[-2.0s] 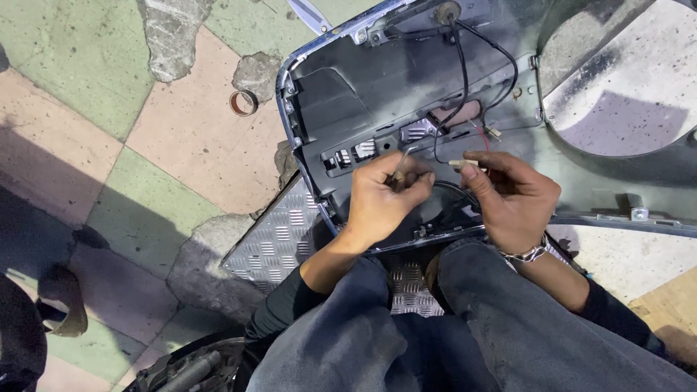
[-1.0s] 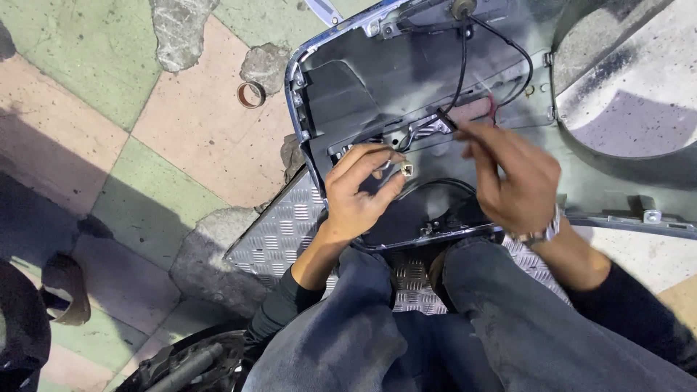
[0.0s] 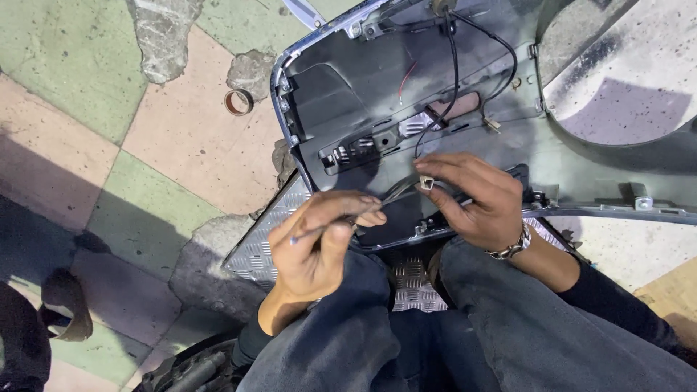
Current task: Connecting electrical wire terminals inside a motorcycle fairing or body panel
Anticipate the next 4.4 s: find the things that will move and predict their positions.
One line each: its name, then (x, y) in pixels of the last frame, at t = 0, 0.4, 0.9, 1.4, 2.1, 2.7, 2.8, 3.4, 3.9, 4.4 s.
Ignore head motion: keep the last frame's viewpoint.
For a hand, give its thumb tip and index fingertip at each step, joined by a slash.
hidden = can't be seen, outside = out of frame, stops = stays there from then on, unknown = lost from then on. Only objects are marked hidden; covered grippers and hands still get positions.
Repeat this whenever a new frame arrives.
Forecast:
white plastic connector on black wire: (426, 183) (426, 180) (421, 182) (421, 186) (421, 188) (427, 191) (428, 190) (453, 171) (465, 169) (457, 178)
thin bent metal pick: (332, 222) (342, 259) (383, 238) (389, 260) (390, 256) (388, 257) (387, 255) (387, 236) (387, 221) (383, 216)
left hand: (350, 212)/(372, 202) (369, 242)/(376, 224) (390, 237)/(399, 227) (403, 225)/(413, 220) (400, 219)/(414, 214) (413, 205)/(418, 212) (412, 206)/(417, 213) (401, 196)/(399, 192) (434, 187)/(434, 175) (431, 183)/(433, 179)
right hand: (420, 181)/(419, 167) (422, 179)/(417, 166) (421, 180)/(416, 166) (416, 187)/(417, 169) (419, 188)/(414, 171) (422, 191)/(421, 176) (423, 191)/(424, 176) (446, 178)/(450, 163) (470, 172)/(463, 160) (462, 176)/(453, 165)

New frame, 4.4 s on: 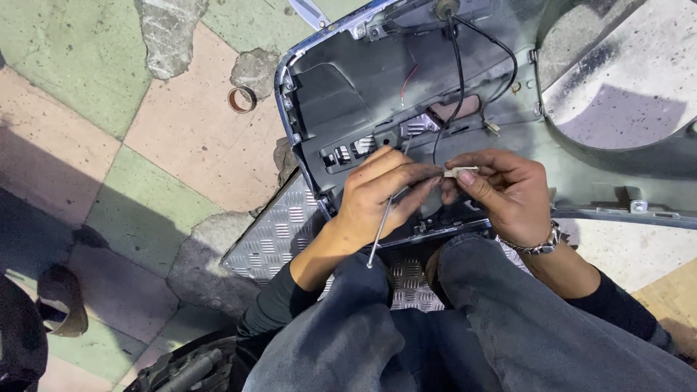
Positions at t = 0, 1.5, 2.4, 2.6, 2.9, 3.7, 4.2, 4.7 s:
white plastic connector on black wire: (460, 171) (457, 169) (488, 153) (487, 153) (480, 155) (462, 146) (464, 150) (469, 163)
thin bent metal pick: (388, 205) (379, 200) (357, 96) (350, 129) (347, 110) (357, 106) stops
short red wire with terminal: (406, 82) (406, 82) (406, 82) (406, 82) hidden hidden (479, 149) (483, 167)
left hand: (435, 174)/(437, 170) (420, 164)/(416, 171) (358, 113)/(344, 103) (401, 94)/(392, 84) (409, 81)/(407, 77) (401, 100)/(398, 94) (423, 161)/(426, 149) (421, 165)/(414, 146)
right hand: (463, 170)/(454, 161) (460, 170)/(454, 158) (472, 157)/(476, 143) (467, 156)/(471, 143) (460, 159)/(464, 147) (449, 156)/(449, 140) (437, 151)/(439, 145) (443, 168)/(441, 161)

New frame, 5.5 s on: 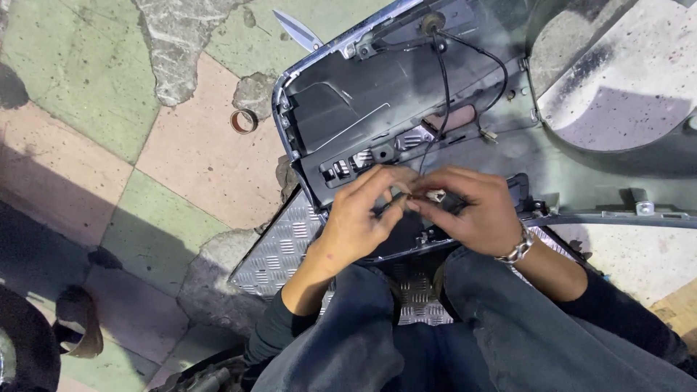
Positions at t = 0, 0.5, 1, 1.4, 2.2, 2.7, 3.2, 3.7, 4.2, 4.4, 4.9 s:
white plastic connector on black wire: (436, 196) (442, 194) (445, 195) (469, 167) (474, 162) (483, 167) (484, 162) (456, 201) (465, 177) (480, 157) (475, 159)
short red wire with terminal: (403, 189) (389, 177) (389, 176) (390, 194) (428, 191) (440, 170) (425, 169) (409, 161) (408, 163) (415, 175) (427, 178)
left hand: (408, 195)/(412, 181) (397, 189)/(398, 178) (402, 191)/(401, 177) (419, 195)/(410, 187) (444, 177)/(441, 172) (453, 159)/(451, 152) (448, 173)/(436, 152) (447, 165)/(435, 144) (445, 167)/(431, 147) (449, 169)/(434, 155) (446, 172)/(442, 164)
right hand: (415, 198)/(414, 186) (432, 192)/(429, 181) (434, 192)/(430, 184) (454, 178)/(458, 159) (486, 152)/(469, 151) (493, 154)/(476, 159) (483, 169)/(481, 148) (442, 193)/(447, 187) (458, 186)/(466, 171) (493, 151)/(489, 139) (490, 151)/(490, 145)

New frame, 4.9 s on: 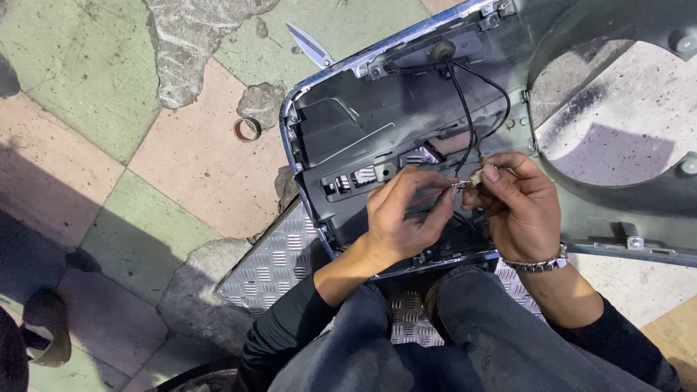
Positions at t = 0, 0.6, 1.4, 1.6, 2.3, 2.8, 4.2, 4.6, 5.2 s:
white plastic connector on black wire: (478, 176) (478, 181) (468, 189) (464, 191) (465, 197) (447, 210) (445, 219) (458, 207) (467, 185)
short red wire with terminal: (438, 189) (428, 187) (436, 197) (426, 192) (416, 194) (419, 201) hidden (419, 213) (427, 213)
left hand: (455, 185)/(452, 178) (457, 189)/(445, 162) (447, 193)/(443, 181) (447, 196)/(440, 179) (448, 197)/(443, 186) (436, 198)/(440, 189) (435, 200)/(440, 196) (442, 206)/(445, 201) (444, 199)/(449, 197)
right hand: (493, 170)/(492, 164) (484, 178)/(494, 170) (474, 190)/(482, 180) (468, 194)/(479, 182) (455, 200)/(474, 190) (442, 210)/(450, 207) (438, 217)/(444, 209) (451, 210)/(461, 200) (486, 174)/(477, 175)

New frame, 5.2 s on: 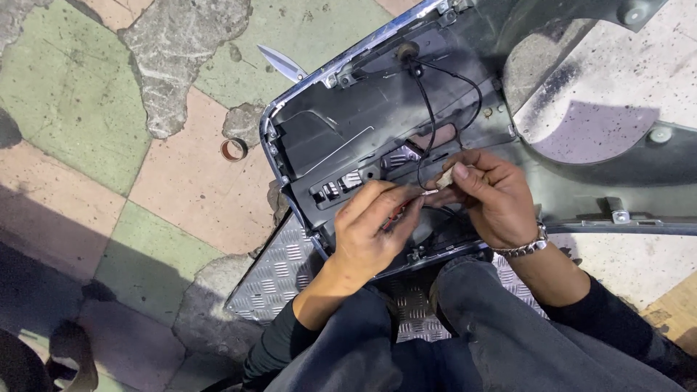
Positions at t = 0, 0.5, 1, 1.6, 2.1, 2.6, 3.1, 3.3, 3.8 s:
short red wire with terminal: (401, 209) (424, 184) hidden hidden (421, 189) (421, 191) (420, 194) (420, 196) (414, 196)
left hand: (417, 194)/(419, 191) (427, 180)/(421, 183) (427, 180)/(419, 185) (422, 183)/(417, 183) (423, 186)/(422, 184) (426, 186)/(427, 181) stops
right hand: (461, 165)/(454, 167) (466, 157)/(447, 161) (469, 162)/(460, 163) (461, 167)/(460, 165) (459, 168)/(458, 166) (462, 169)/(462, 167) (464, 171)/(464, 170) (463, 177)/(467, 172) (461, 180)/(469, 173)

